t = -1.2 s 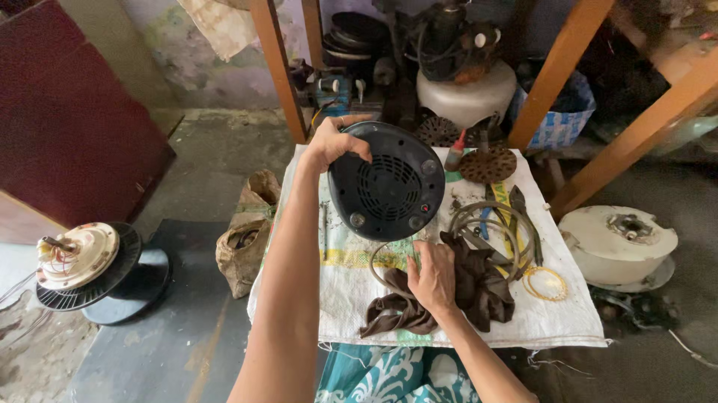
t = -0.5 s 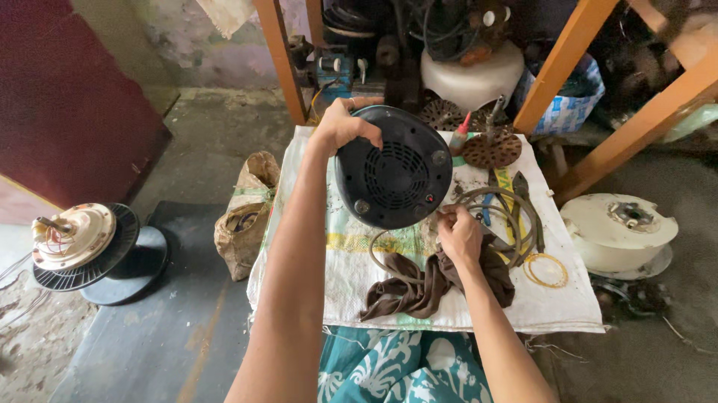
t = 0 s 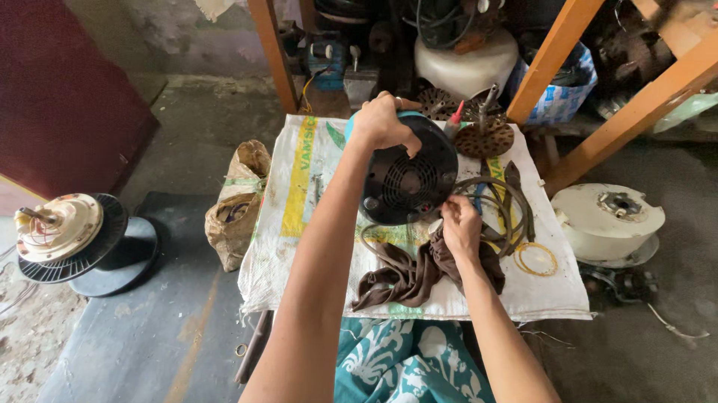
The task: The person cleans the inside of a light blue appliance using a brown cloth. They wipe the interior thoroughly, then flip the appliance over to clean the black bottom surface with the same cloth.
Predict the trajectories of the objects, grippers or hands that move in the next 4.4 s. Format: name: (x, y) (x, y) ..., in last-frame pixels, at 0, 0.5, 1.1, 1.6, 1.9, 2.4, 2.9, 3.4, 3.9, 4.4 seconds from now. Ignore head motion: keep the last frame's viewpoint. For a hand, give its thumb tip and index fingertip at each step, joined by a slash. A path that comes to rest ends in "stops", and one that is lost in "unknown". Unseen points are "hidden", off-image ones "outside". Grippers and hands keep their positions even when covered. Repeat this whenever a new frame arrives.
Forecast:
left hand: (410, 153)/(417, 107) (398, 160)/(399, 108) (400, 158)/(390, 107) stops
right hand: (445, 204)/(449, 199) (435, 204)/(446, 201) (408, 216)/(441, 199) (419, 206)/(441, 206) (418, 207)/(437, 212) (420, 212)/(431, 209) (418, 211)/(437, 213) (423, 208)/(433, 209) (422, 204)/(439, 204) (422, 206)/(437, 210)

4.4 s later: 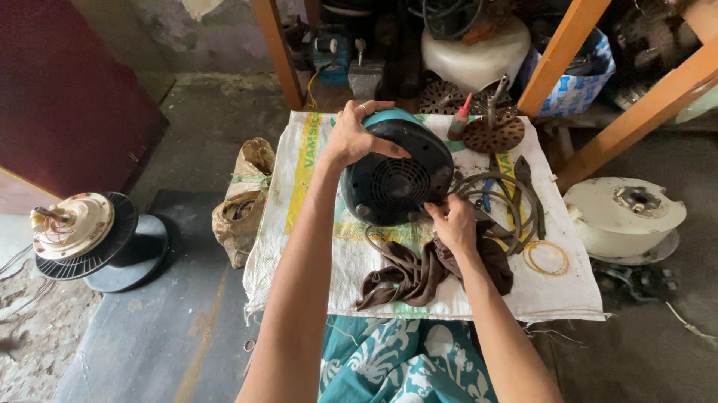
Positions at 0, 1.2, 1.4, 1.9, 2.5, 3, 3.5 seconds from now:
brown cloth: (426, 270) (436, 257) (415, 251) (418, 261) (411, 235) (413, 256) (418, 262)
left hand: (400, 158)/(389, 105) (395, 130)/(379, 109) (399, 133)/(381, 111) (403, 139)/(385, 112) (378, 111)/(376, 104) (375, 107)/(378, 107) (372, 107)/(375, 105)
right hand: (425, 204)/(441, 209) (482, 188)/(489, 185) (442, 170)/(448, 160) (430, 203)/(431, 199) (389, 174)/(397, 141) (385, 251)/(373, 211) (478, 211)/(482, 190)

